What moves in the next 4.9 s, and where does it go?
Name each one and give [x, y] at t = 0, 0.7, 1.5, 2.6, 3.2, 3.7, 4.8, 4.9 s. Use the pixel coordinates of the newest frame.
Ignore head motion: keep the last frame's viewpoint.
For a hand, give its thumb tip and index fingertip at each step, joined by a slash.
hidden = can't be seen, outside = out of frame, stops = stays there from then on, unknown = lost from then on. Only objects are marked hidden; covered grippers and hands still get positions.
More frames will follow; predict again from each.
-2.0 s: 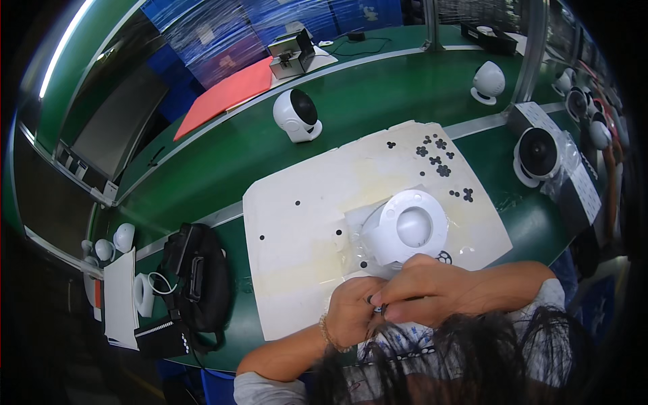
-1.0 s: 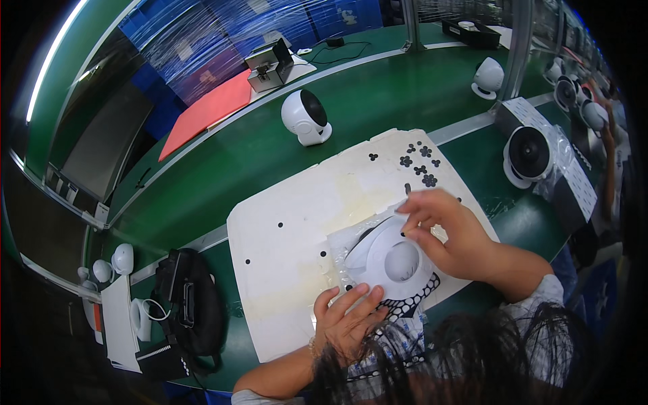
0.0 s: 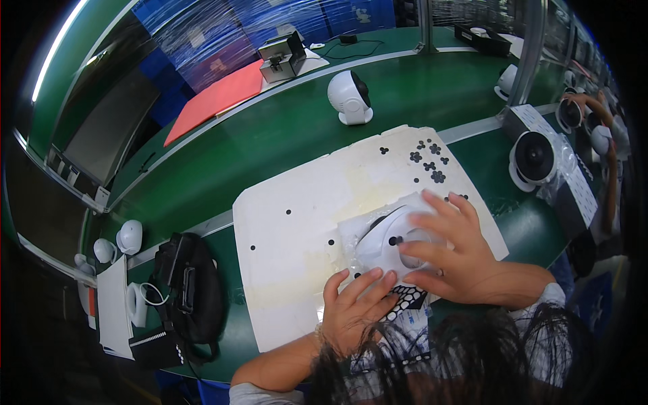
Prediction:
white round desk fan: [396, 243] [400, 246] [408, 245] [411, 240] [376, 120] [473, 67] stops
white round desk fan: [350, 97] [350, 97] [350, 97] [350, 97] [350, 97] [350, 97] [399, 241] [401, 242]
black sheet of adhesive pads: [404, 300] [402, 302] [403, 297] [410, 295] [414, 289] [396, 296] [399, 303] [399, 302]
left hand: [391, 323]/[393, 293] [391, 317]/[391, 293] [391, 308]/[386, 298] [390, 308]/[384, 299] [385, 314]/[388, 296] [379, 294]/[380, 270] [386, 325]/[389, 303] [384, 320]/[385, 299]
right hand: [418, 268]/[414, 255] [420, 279]/[423, 276] [426, 300]/[429, 298] [442, 261]/[441, 251] [388, 125]/[385, 118] [410, 98]/[415, 93] [437, 232]/[432, 213] [442, 235]/[443, 206]

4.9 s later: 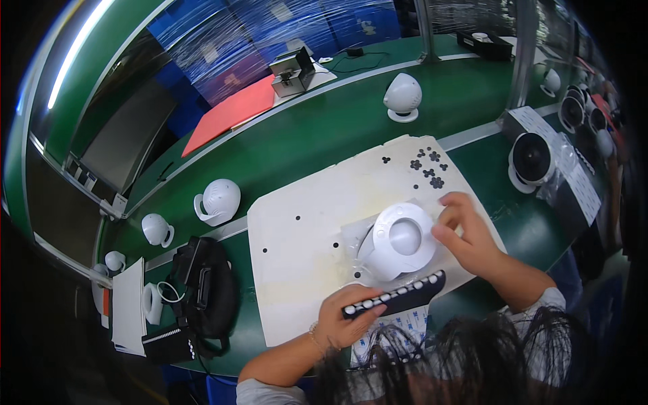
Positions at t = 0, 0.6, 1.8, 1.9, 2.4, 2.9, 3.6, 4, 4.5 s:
black sheet of adhesive pads: [397, 298] [391, 292] [384, 295] [385, 296] [388, 291] [397, 293] [395, 292] [401, 297] [401, 292]
left hand: [383, 315]/[384, 294] [375, 299]/[372, 291] [378, 298]/[375, 292] [379, 302]/[376, 292] [380, 302]/[375, 287] [381, 308]/[379, 291] [378, 305]/[378, 287] [375, 286]/[380, 288] [389, 309]/[384, 277]
right hand: [437, 235]/[438, 208] [432, 280]/[430, 273] [425, 297]/[415, 294] [427, 303]/[414, 303] [425, 295]/[405, 278] [429, 250]/[423, 222] [428, 255]/[414, 222] [414, 210]/[398, 160] [409, 229]/[395, 186]

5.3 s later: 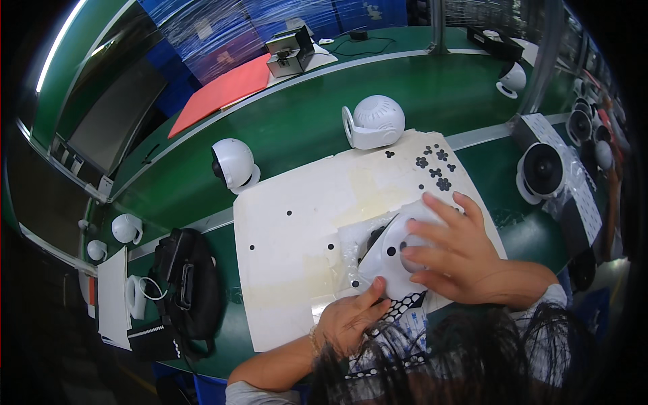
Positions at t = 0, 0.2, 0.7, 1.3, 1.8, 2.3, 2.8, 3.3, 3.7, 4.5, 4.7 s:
white round desk fan: [399, 250] [405, 254] [411, 254] [411, 255] [411, 255] [419, 252] [417, 251] [414, 90] [427, 87] stops
white round desk fan: [376, 122] [376, 122] [376, 122] [376, 122] [376, 122] [376, 122] [376, 122] [376, 122] [376, 122] [387, 243] [397, 248]
black sheet of adhesive pads: [399, 307] [398, 307] [397, 307] [399, 303] [400, 303] [402, 305] [399, 304] [411, 296] [416, 294] [414, 309] [408, 301]
left hand: [386, 319]/[389, 293] [376, 325]/[386, 302] [381, 323]/[379, 308] [381, 321]/[382, 306] [377, 319]/[382, 302] [372, 319]/[378, 304] [367, 326]/[375, 306] [389, 307]/[384, 292] [380, 276]/[380, 290] [380, 324]/[387, 306] [369, 329]/[377, 310]
right hand: [423, 270]/[415, 259] [432, 277]/[433, 271] [429, 283]/[430, 280] [435, 289]/[431, 278] [440, 281]/[439, 275] [445, 257]/[441, 254] [441, 246]/[431, 240] [406, 130]/[404, 125] [461, 95]/[459, 87] [427, 229]/[414, 227] [423, 188]/[417, 199]

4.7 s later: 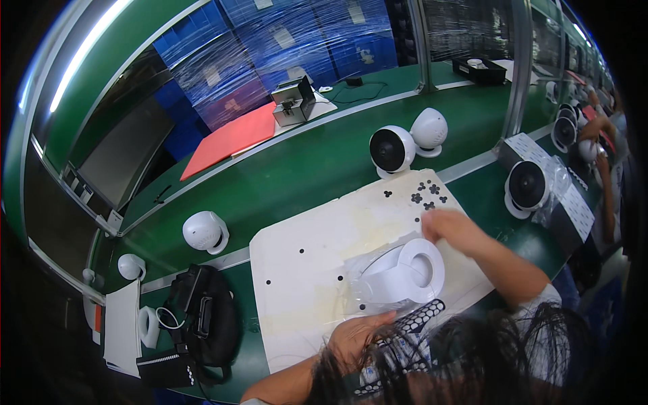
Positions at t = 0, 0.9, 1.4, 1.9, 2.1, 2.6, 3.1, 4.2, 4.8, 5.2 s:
white round desk fan: [392, 151] [494, 178] stops
black sheet of adhesive pads: [415, 319] [406, 313] [395, 325] [392, 323] [394, 323] [399, 322] [398, 325] [406, 333] [409, 326] [409, 324]
left hand: [381, 347]/[388, 328] [389, 321]/[388, 310] [373, 333]/[373, 322] [381, 329]/[375, 318] [378, 332]/[373, 326] [378, 334]/[374, 326] [387, 334]/[384, 324] [393, 341]/[393, 325] [382, 337]/[396, 323] [387, 339]/[399, 324]
right hand: [422, 219]/[418, 230] [495, 175]/[511, 155] [423, 263]/[413, 243] [424, 317]/[419, 293] [430, 316]/[422, 284] [443, 306]/[443, 297] [427, 322]/[426, 311] [428, 253]/[420, 209] [407, 272]/[394, 232] [419, 286]/[407, 274]

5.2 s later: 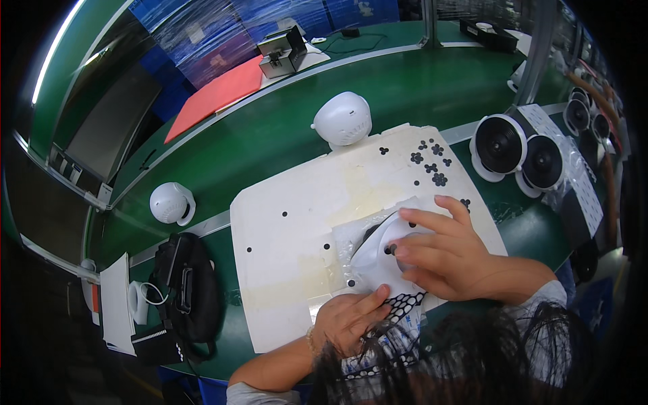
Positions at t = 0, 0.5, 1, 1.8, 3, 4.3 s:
white round desk fan: [391, 255] [399, 252] [402, 253] [408, 252] [361, 102] [441, 90]
left hand: [374, 321]/[387, 307] [383, 322]/[387, 303] [385, 321]/[387, 301] [376, 319]/[382, 302] [378, 317]/[387, 291] [378, 321]/[382, 304]
right hand: [413, 268]/[399, 254] [423, 285]/[425, 282] [427, 294]/[427, 281] [443, 258]/[442, 254] [366, 136]/[366, 133] [398, 320]/[392, 308]

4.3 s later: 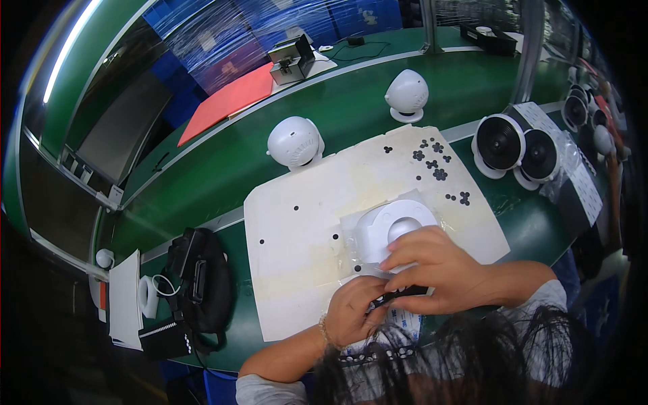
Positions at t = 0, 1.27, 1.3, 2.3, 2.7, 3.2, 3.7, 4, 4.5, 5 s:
black sheet of adhesive pads: [398, 295] [398, 291] [402, 289] [407, 288] [405, 288] [403, 290] [402, 287] [400, 289] [399, 289] [408, 285]
right hand: [403, 297]/[397, 282] [417, 295]/[406, 281] [420, 276]/[414, 252] [431, 216]/[426, 162] [432, 226]/[419, 191] [402, 231]/[393, 198] [412, 241]/[397, 230] [413, 267]/[413, 260] [416, 276]/[417, 265] [428, 281]/[427, 275]

